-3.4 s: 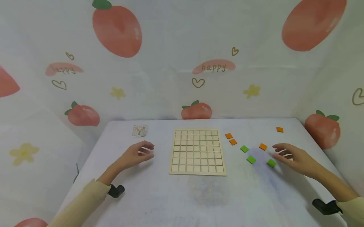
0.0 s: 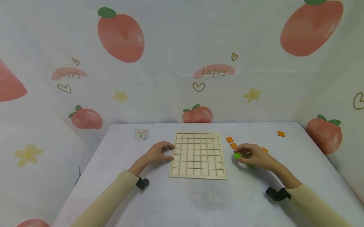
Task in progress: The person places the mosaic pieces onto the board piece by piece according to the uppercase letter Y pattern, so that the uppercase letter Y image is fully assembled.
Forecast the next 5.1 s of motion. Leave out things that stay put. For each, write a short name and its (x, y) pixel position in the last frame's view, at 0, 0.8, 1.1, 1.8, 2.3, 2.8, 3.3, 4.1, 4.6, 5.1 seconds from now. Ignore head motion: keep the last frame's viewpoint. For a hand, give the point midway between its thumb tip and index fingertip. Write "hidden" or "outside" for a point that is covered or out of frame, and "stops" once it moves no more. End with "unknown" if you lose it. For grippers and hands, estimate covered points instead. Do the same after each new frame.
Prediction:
green square mosaic tile: (237, 156) (215, 158) (207, 159) (198, 163) stops
right hand: (235, 158) (213, 161) (205, 162) (195, 166) (195, 167) (196, 165) (215, 161) (243, 162) (255, 164) (253, 165)

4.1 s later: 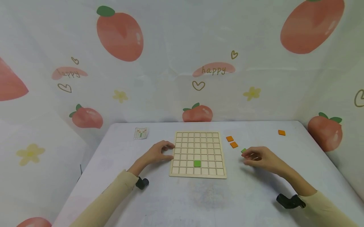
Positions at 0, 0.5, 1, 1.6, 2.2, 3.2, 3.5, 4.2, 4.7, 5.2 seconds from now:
green square mosaic tile: (252, 163) (252, 163) (252, 163) (252, 163) (251, 163) (249, 162) (248, 162) (247, 160) (240, 157) (230, 154)
right hand: (243, 161) (255, 163) (253, 164) (249, 165) (249, 166) (248, 164) (248, 165) (246, 163) (240, 160) (229, 157)

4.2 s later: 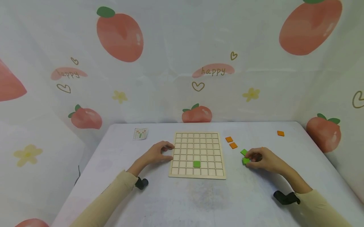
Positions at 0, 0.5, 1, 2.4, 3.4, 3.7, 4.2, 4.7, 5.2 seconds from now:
green square mosaic tile: (246, 161) (240, 157) (230, 154) (202, 157) (197, 157) stops
right hand: (246, 164) (239, 161) (229, 158) (200, 159) (194, 159) (194, 159) (194, 160) (195, 158) (208, 155)

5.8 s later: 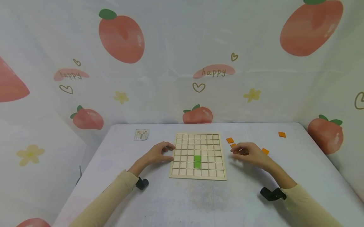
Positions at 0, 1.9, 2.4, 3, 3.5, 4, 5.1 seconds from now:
green square mosaic tile: hidden (245, 153) (245, 153) (244, 152) (238, 148) (226, 148) (204, 151)
right hand: (231, 156) (243, 155) (243, 156) (242, 154) (237, 150) (224, 151) (201, 153)

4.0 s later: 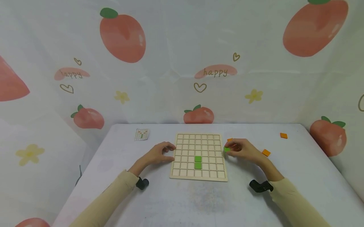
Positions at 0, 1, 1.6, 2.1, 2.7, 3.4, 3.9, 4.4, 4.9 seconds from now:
green square mosaic tile: (227, 149) (205, 151) (199, 152) stops
right hand: (225, 152) (202, 154) (196, 155) (195, 155) (195, 154) (197, 154) (213, 152) (232, 151) (241, 151)

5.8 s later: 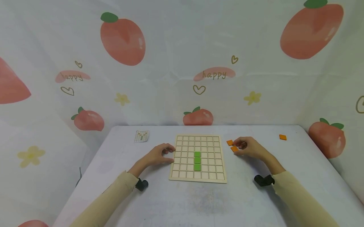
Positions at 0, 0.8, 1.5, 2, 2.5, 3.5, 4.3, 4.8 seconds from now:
orange square mosaic tile: (234, 149) (235, 149) (234, 149) (229, 145) (217, 144) (195, 143) (186, 143) (185, 143)
right hand: (233, 150) (233, 151) (233, 151) (227, 147) (215, 146) (192, 145) (183, 144) (183, 144)

